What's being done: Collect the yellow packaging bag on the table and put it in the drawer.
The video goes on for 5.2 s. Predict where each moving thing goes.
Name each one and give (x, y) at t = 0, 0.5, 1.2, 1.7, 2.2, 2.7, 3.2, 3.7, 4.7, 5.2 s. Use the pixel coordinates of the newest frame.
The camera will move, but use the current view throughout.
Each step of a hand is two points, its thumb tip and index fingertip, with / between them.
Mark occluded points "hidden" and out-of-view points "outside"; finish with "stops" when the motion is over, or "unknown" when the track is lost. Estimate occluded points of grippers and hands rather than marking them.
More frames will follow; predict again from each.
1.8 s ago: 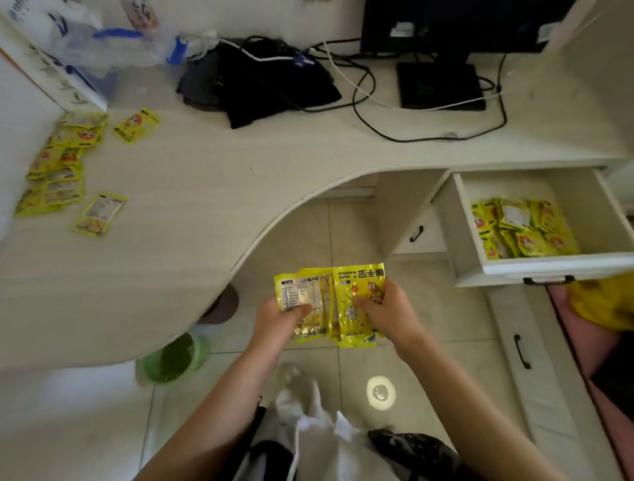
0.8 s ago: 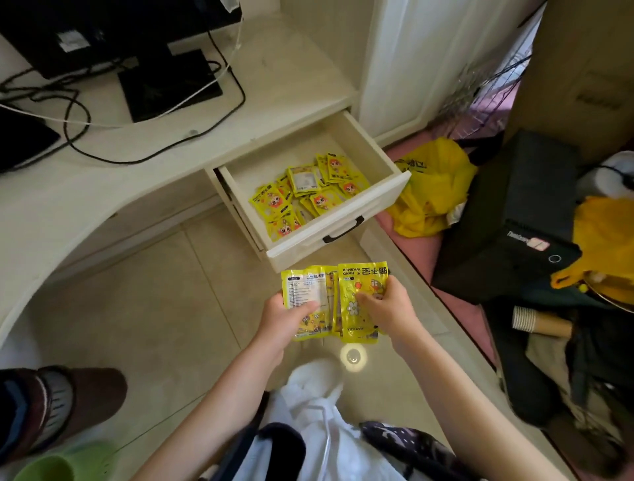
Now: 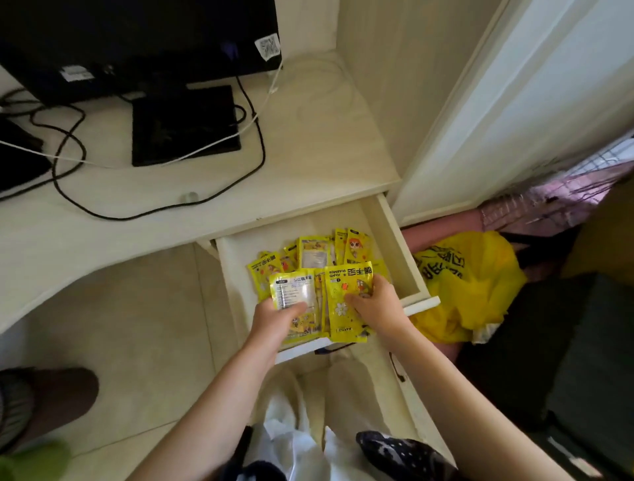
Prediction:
yellow packet stack, white label on top: (295, 303) (308, 251) (314, 231) (313, 228) (313, 228) (313, 228) hidden hidden hidden hidden
yellow packet stack, cartoon on top: (349, 300) (345, 243) (355, 227) (353, 226) (353, 226) (353, 226) hidden hidden hidden hidden
left hand: (308, 303)/(299, 298) (319, 245)/(302, 254) (301, 238)/(292, 229) (282, 271)/(278, 260) (227, 373)/(215, 356) outside outside outside outside outside
right hand: (345, 293)/(354, 285) (346, 238)/(349, 233) (361, 235)/(365, 226) (351, 252)/(349, 234) (277, 310)/(269, 294) (129, 414)/(130, 399) outside outside outside outside

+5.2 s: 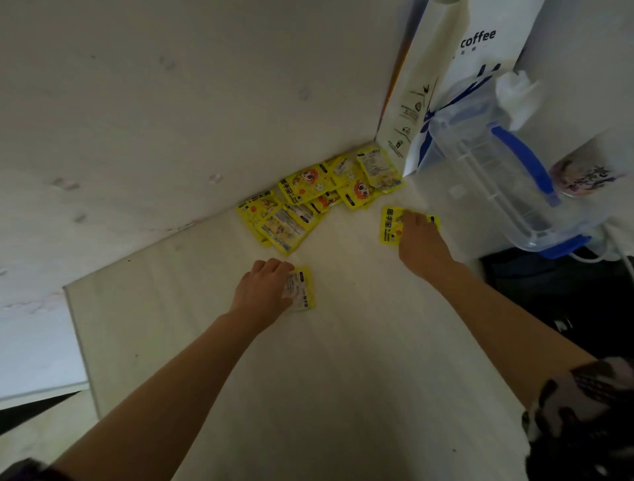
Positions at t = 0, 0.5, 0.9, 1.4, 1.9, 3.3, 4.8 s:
yellow packets, white label on top: (293, 290) (287, 290) (282, 263) (285, 222) (282, 241) (255, 224) (277, 323)
fanned yellow cartoon packets: (406, 227) (400, 235) (387, 226) (372, 164) (376, 189) (347, 175) (359, 284)
left hand: (292, 295)/(292, 261) (291, 297)/(278, 267) (284, 264)/(270, 245) (288, 222)/(276, 207) (282, 244)/(270, 233) (258, 218)/(250, 219) (276, 313)/(272, 314)
right hand: (408, 240)/(410, 215) (413, 237)/(419, 224) (397, 234)/(408, 222) (377, 169)/(394, 164) (381, 192)/(400, 186) (347, 171)/(349, 169) (360, 281)/(364, 278)

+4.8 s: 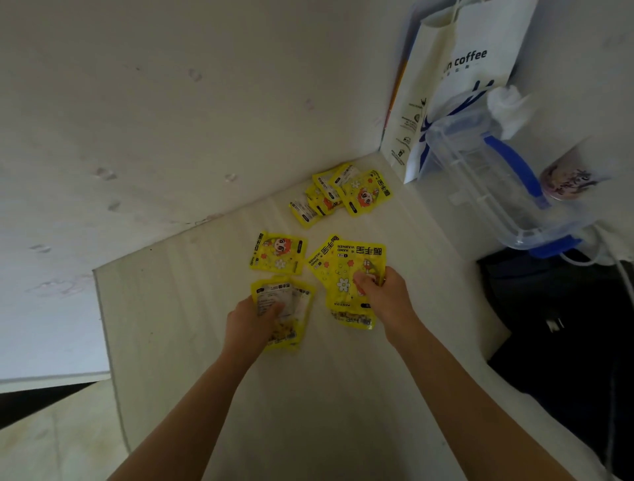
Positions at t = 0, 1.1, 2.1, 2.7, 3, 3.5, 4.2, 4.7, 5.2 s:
yellow packets, white label on top: (279, 309) outside outside outside outside outside outside outside outside
fanned yellow cartoon packets: (357, 278) outside outside hidden hidden outside outside outside outside
left hand: (278, 299)/(274, 301) outside outside outside outside outside outside outside outside
right hand: (356, 273)/(361, 272) outside unknown

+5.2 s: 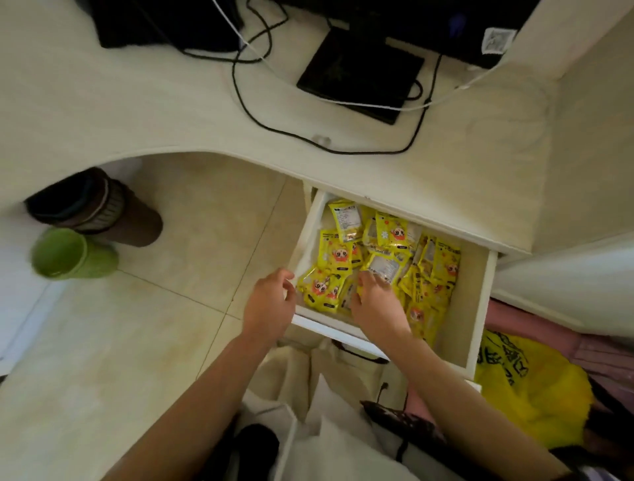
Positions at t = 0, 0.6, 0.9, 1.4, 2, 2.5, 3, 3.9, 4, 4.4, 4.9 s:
left hand: (291, 287)/(293, 276) (116, 303)/(124, 287) (30, 299)/(39, 286) outside outside outside outside outside outside outside outside
right hand: (357, 289)/(356, 275) (194, 286)/(200, 275) (121, 269)/(132, 260) (42, 199)/(55, 197) outside outside outside outside outside outside outside

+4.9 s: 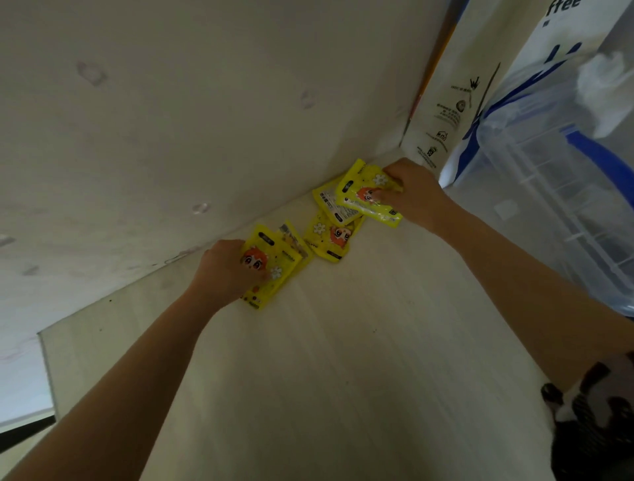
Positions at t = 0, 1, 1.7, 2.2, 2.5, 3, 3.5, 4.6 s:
small bunch of yellow cartoon packets: (267, 264) (324, 240) (277, 304) (276, 428) outside outside outside outside
small bunch of yellow cartoon packets: (369, 193) (381, 202) (392, 266) (417, 442) outside outside outside outside
left hand: (271, 276)/(259, 268) (332, 246)/(317, 233) (295, 313)/(281, 298) (292, 454)/(281, 434) outside outside outside outside
right hand: (368, 194)/(379, 192) (385, 201)/(397, 185) (398, 267)/(410, 257) (425, 457)/(439, 442) outside outside outside unknown

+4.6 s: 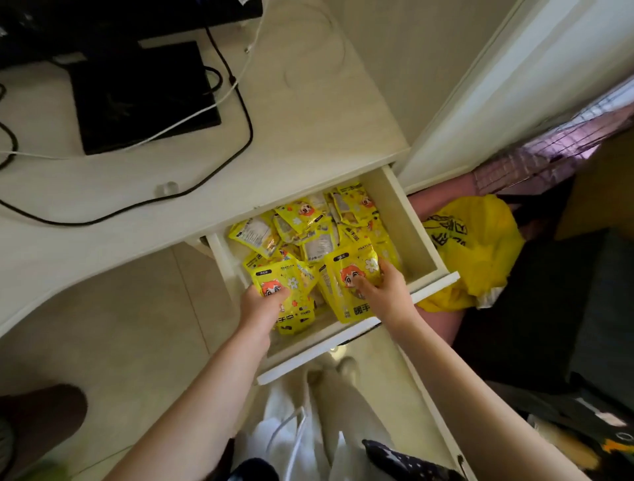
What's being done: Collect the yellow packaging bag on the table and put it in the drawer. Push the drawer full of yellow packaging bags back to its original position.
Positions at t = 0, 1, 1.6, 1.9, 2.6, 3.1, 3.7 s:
small bunch of yellow cartoon packets: (283, 293) (299, 296) (295, 289) stops
small bunch of yellow cartoon packets: (353, 280) (359, 264) (366, 256) stops
left hand: (289, 288)/(281, 282) (308, 293)/(302, 294) (313, 318)/(308, 313) (315, 358)/(318, 358) (300, 353)/(306, 350) (285, 319)/(283, 316) (251, 245)/(259, 246)
right hand: (346, 271)/(364, 265) (373, 258)/(371, 257) (401, 264)/(394, 261) (423, 296)/(415, 302) (424, 290)/(417, 288) (407, 263)/(402, 260) (375, 199)/(374, 201)

